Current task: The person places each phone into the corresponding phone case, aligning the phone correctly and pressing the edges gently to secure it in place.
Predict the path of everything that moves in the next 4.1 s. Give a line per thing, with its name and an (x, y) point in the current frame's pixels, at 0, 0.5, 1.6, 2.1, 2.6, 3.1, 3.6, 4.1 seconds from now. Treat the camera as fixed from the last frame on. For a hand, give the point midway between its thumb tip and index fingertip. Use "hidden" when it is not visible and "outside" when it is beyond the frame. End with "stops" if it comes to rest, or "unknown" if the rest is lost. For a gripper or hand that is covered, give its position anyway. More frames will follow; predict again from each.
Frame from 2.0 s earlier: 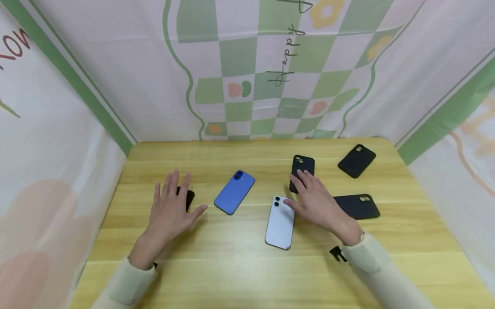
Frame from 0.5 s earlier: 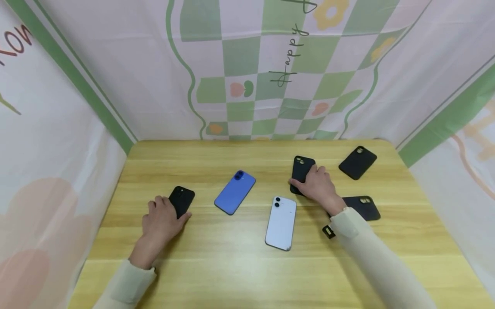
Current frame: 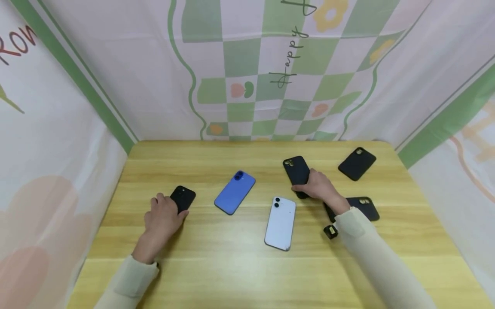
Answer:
black phone: (178, 203) (178, 202) (178, 207) (192, 202) (210, 203) (224, 205) (233, 205) (239, 206)
black phone case: (299, 177) (298, 176) (303, 172) (300, 171) (293, 171) (286, 170) (277, 177) (263, 185)
left hand: (187, 209) (186, 208) (188, 197) (206, 193) (226, 192) (236, 192) (240, 190) (242, 191)
right hand: (312, 179) (313, 175) (313, 174) (313, 173) (305, 173) (298, 173) (290, 180) (274, 183)

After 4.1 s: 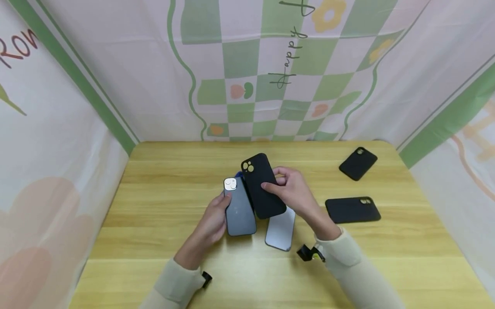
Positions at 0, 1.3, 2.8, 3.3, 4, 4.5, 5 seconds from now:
black phone: (239, 206) (244, 208) (250, 214) stops
black phone case: (263, 185) (243, 202) (250, 213) stops
left hand: (243, 191) (247, 187) (257, 197) (261, 199) stops
right hand: (274, 184) (252, 195) (256, 184) (255, 184) (258, 184) (263, 185) (265, 185)

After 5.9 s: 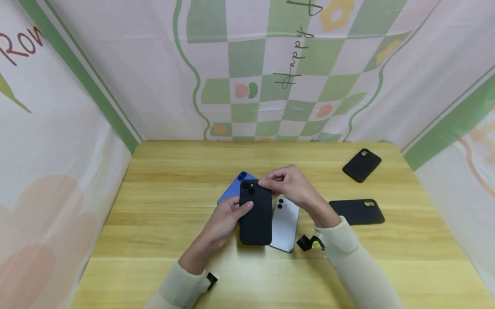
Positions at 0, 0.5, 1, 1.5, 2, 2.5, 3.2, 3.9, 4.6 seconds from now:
black phone: (255, 213) (254, 210) (251, 201) (247, 196) (248, 196) (249, 204) (251, 215) (245, 202) (247, 202)
black phone case: (255, 212) (254, 209) (251, 201) (247, 195) (248, 196) (249, 204) (251, 215) (245, 202) (247, 202)
left hand: (265, 202) (261, 199) (255, 189) (251, 185) (251, 186) (253, 190) (257, 195) (245, 182) (245, 181)
right hand: (270, 185) (269, 184) (267, 186) (265, 193) (268, 195) (268, 203) (268, 212) (274, 202) (278, 201)

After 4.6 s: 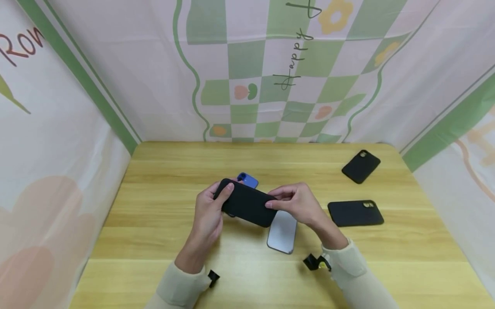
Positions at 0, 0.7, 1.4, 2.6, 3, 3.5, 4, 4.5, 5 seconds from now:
black phone: (247, 203) (252, 206) (256, 213) (246, 198) (243, 195) (244, 196) (245, 197) (245, 196) (244, 191)
black phone case: (247, 203) (252, 206) (256, 213) (246, 199) (243, 196) (244, 196) (245, 197) (245, 196) (244, 191)
left hand: (245, 182) (248, 186) (257, 201) (246, 189) (244, 187) (244, 187) (243, 186) stops

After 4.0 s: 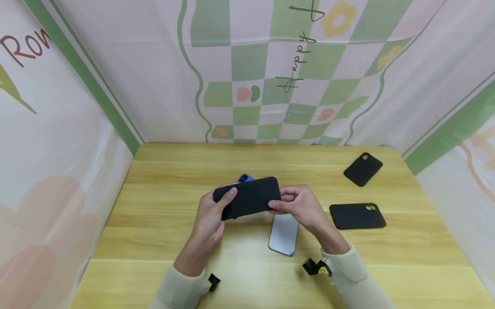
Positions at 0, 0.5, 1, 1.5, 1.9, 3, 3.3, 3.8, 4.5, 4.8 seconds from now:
black phone: (247, 198) (247, 197) (246, 192) (243, 189) (241, 186) (243, 213) (237, 219) (221, 234) (214, 246) (213, 247)
black phone case: (247, 198) (247, 197) (246, 192) (243, 189) (241, 186) (243, 213) (237, 219) (221, 234) (214, 246) (213, 247)
left hand: (245, 187) (244, 186) (247, 184) (246, 184) (246, 184) (252, 210) (244, 213) (229, 226) (223, 237) (222, 238)
right hand: (279, 203) (281, 203) (279, 198) (277, 195) (273, 197) (263, 213) (255, 221) (240, 239) (235, 251) (235, 253)

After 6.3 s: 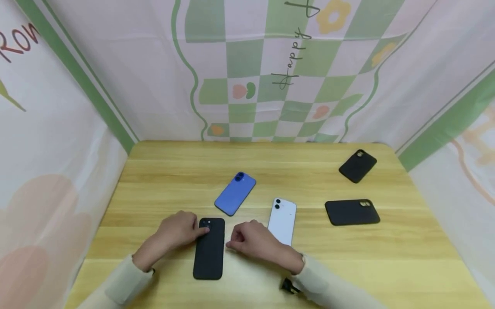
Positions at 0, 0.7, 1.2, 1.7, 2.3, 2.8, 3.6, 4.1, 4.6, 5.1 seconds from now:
blue phone: (235, 193) (235, 193) (235, 193) (235, 193) (231, 192) (228, 190) stops
left hand: (212, 233) (221, 199) (233, 195) (240, 195) (246, 196) stops
right hand: (241, 245) (298, 213) (363, 204) (352, 212) (352, 212) (358, 201) (359, 209) (357, 211) (358, 213) (364, 210)

